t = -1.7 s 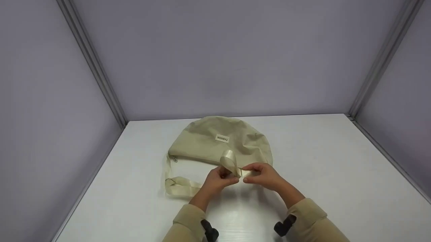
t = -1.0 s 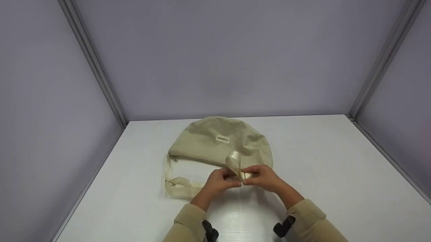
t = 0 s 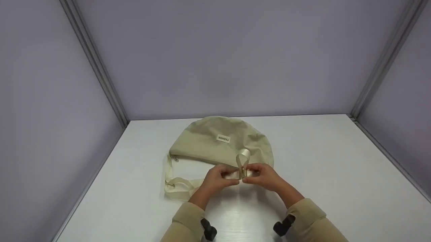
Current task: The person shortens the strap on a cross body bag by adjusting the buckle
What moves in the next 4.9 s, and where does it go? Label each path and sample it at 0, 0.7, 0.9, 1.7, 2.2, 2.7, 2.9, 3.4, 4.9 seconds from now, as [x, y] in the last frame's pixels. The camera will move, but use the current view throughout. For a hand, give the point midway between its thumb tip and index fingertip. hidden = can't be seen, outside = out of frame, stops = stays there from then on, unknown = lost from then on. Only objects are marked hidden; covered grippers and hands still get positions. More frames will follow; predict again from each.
left hand: [239, 174] [232, 175] [232, 175] [226, 175] [222, 176] [220, 176] [218, 176] [213, 176] [201, 175]
right hand: [242, 173] [244, 172] [244, 172] [246, 170] [248, 169] [249, 168] [250, 168] [251, 167] [253, 166]

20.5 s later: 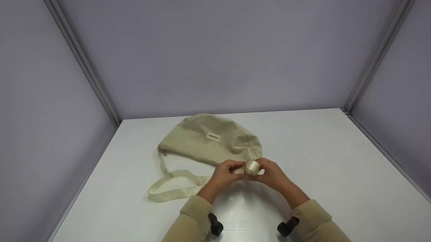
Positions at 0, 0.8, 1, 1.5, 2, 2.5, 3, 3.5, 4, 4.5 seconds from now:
left hand: [246, 168] [240, 168] [241, 168] [234, 169] [228, 169] [223, 169] [223, 172] [220, 170] [220, 171] [212, 172]

